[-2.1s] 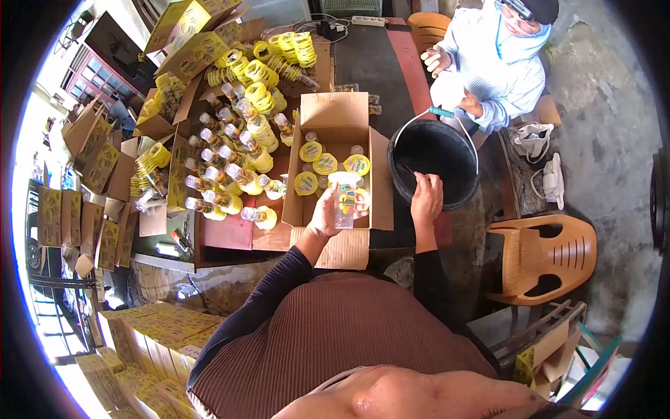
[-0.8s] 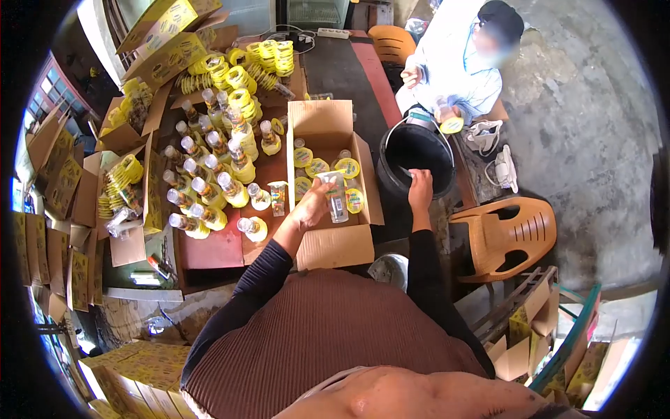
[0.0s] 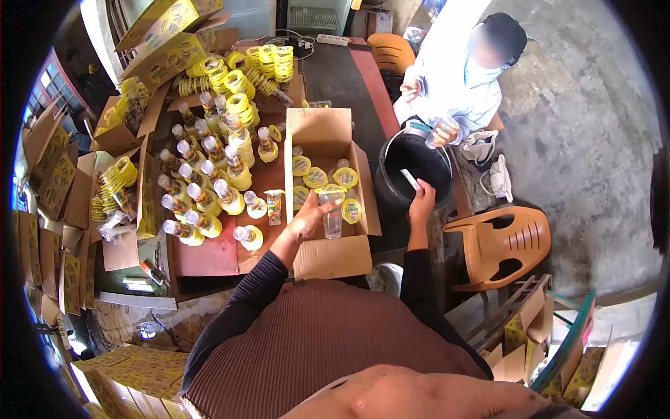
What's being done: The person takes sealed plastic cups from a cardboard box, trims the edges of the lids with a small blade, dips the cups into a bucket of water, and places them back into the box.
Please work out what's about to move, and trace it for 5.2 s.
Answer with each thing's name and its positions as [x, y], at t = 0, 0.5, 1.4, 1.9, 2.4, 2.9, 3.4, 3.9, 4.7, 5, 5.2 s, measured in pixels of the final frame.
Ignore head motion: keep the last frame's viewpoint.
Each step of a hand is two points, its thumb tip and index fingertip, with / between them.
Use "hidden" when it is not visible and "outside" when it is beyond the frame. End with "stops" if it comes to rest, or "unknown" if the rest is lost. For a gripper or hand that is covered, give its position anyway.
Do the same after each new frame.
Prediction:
clear plastic cup with yellow lid: [332, 209] [343, 209] [352, 217] [378, 189] [417, 171] [412, 179] [413, 182] [417, 162] [406, 186] stops
small metal blade: [410, 179] [359, 205] [360, 219] [389, 189] [439, 171] [426, 176] [420, 181] [444, 204] [443, 221] stops
left hand: [337, 198]/[332, 186] [346, 221]/[342, 195] [352, 229]/[355, 206] [378, 201]/[381, 179] [422, 180]/[419, 158] [417, 189]/[411, 164] [413, 189]/[411, 166] [423, 168]/[416, 151] [400, 191]/[401, 176] stops
right hand: [418, 182]/[417, 176] [373, 212]/[368, 201] [371, 220]/[365, 211] [401, 196]/[398, 186] [450, 184]/[450, 172] [431, 185]/[434, 176] [425, 190]/[425, 183] [453, 212]/[452, 208] [449, 224]/[448, 220] stops

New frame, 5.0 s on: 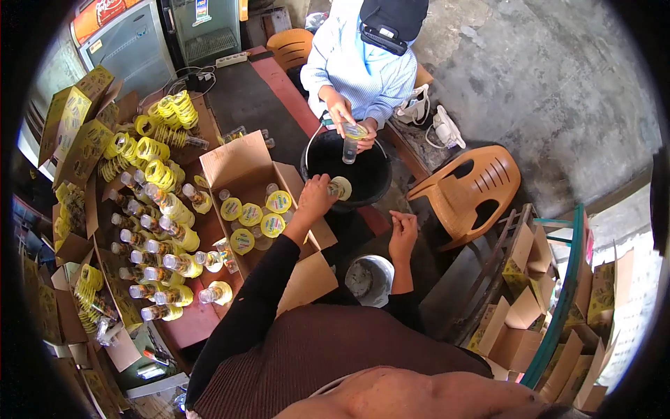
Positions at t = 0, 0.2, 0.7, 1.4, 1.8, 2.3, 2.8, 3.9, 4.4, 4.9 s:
small metal blade: [385, 213] [384, 212] [378, 203] [367, 199] stops
right hand: [394, 214]/[392, 210] [395, 215]/[391, 212] [390, 208]/[388, 203] [375, 205]/[372, 198] stops

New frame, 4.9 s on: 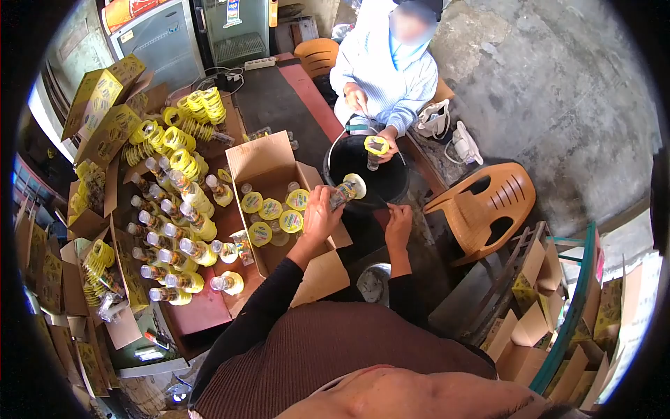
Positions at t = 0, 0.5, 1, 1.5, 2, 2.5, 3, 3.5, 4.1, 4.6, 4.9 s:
clear plastic cup with yellow lid: [347, 192] [341, 196] [335, 192] [324, 202] [258, 219] [211, 240] [229, 250] [234, 244] stops
clear plastic cup with yellow lid: hidden hidden [316, 231] [316, 231] [316, 231] [316, 231] [316, 231] [316, 231] [315, 230] [303, 242] [303, 238]
small metal blade: [383, 203] [376, 208] [336, 234] [326, 249] [324, 251] [307, 256] [306, 257] [312, 252] [349, 244] [318, 233] [309, 236]
left hand: [341, 202]/[335, 188] [337, 208]/[327, 194] [332, 203]/[320, 192] [321, 212]/[308, 203] [254, 232]/[243, 225] [213, 255]/[203, 254] [230, 258]/[224, 262] [269, 233]/[258, 218] [311, 238]/[309, 214] [312, 247]/[294, 225] [310, 243]/[292, 220]
right hand: [392, 208]/[390, 202] [387, 214]/[385, 208] [347, 237]/[344, 232] [339, 252]/[335, 248] [335, 253]/[332, 248] [317, 254]/[313, 250] [317, 253]/[313, 250] [324, 252]/[320, 249] [361, 248]/[359, 243] [335, 240]/[330, 231] [325, 238]/[316, 229]

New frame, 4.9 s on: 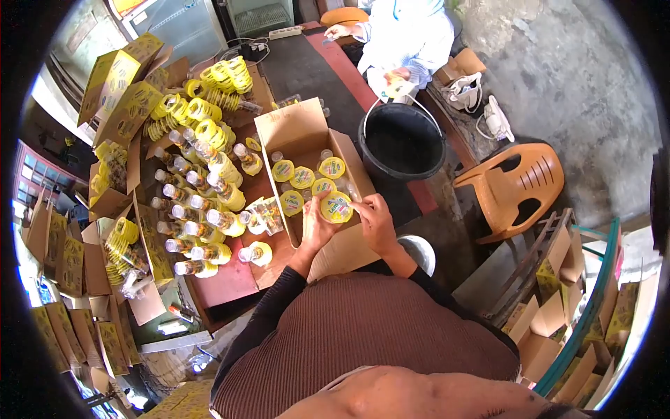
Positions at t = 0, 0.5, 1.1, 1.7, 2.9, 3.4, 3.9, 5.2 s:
clear plastic cup with yellow lid: [336, 207] [358, 195] [406, 146] [403, 160] [398, 151] [392, 153] [391, 160] [388, 168]
small metal blade: [344, 206] [364, 196] [422, 149] [418, 155] [439, 154] [450, 181] [436, 182] hidden
left hand: [344, 213]/[326, 189] [369, 205]/[352, 175] [415, 155]/[408, 125] [410, 169]/[406, 137] [410, 159]/[400, 132] [411, 151]/[393, 131] [393, 163]/[386, 146] [390, 159]/[395, 145]
right hand: [361, 209]/[352, 199] [378, 199]/[370, 192] [438, 158]/[434, 149] [431, 160]/[428, 153] [453, 161]/[451, 157] [464, 192]/[462, 185] [448, 191]/[446, 184] [350, 216]/[350, 212]

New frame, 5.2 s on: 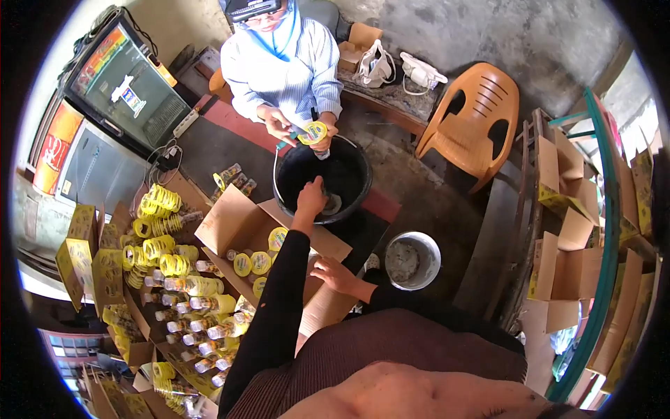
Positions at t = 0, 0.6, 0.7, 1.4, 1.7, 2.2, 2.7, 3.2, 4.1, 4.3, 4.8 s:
clear plastic cup with yellow lid: [330, 203] [315, 204] [316, 204] [313, 200] [309, 198] [291, 209] [227, 292] [229, 289] [233, 284] stops
clear plastic cup with yellow lid: [280, 265] [280, 265] [280, 265] [280, 265] [280, 265] [280, 265] [280, 265] [280, 265] [285, 262] [290, 269] [298, 274]
small metal blade: hidden hidden [308, 276] hidden hidden hidden [307, 279] [308, 278] [339, 267] [339, 267] [333, 262]
left hand: [325, 197]/[322, 181] [309, 214]/[306, 199] [308, 218]/[306, 203] [303, 232]/[301, 217] [301, 236]/[297, 225] [285, 254]/[268, 249] [235, 310]/[223, 316] [238, 297]/[221, 296] [285, 261]/[274, 256] [292, 265]/[277, 260] [306, 277]/[284, 267]
right hand: [316, 275]/[315, 271] [319, 275]/[312, 272] [320, 274]/[313, 272] [323, 270]/[309, 260] [321, 268]/[312, 260] [314, 270]/[306, 266] [317, 271]/[310, 272] [318, 271]/[311, 271] [351, 267]/[343, 263] [349, 264]/[343, 261] [346, 256]/[340, 254]

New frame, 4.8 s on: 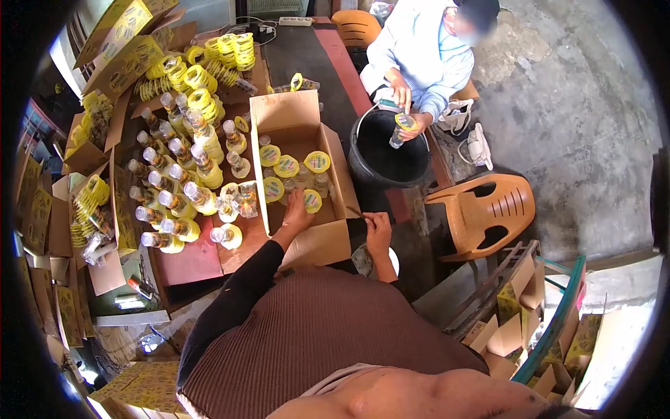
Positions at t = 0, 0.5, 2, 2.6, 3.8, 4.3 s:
clear plastic cup with yellow lid: [310, 201] [323, 200] [329, 193] [332, 195] [341, 182] [379, 161]
small metal blade: [355, 212] [343, 205] [340, 189] [337, 192] [347, 177] [388, 159]
left hand: [312, 209]/[303, 186] [328, 206]/[319, 181] [338, 197]/[321, 174] [343, 203]/[324, 179] [351, 189]/[334, 165] [390, 165]/[385, 141]
right hand: [368, 215]/[366, 210] [355, 211]/[352, 204] [352, 195]/[349, 186] [346, 195]/[342, 189] [356, 185]/[351, 177] [394, 162]/[392, 158]

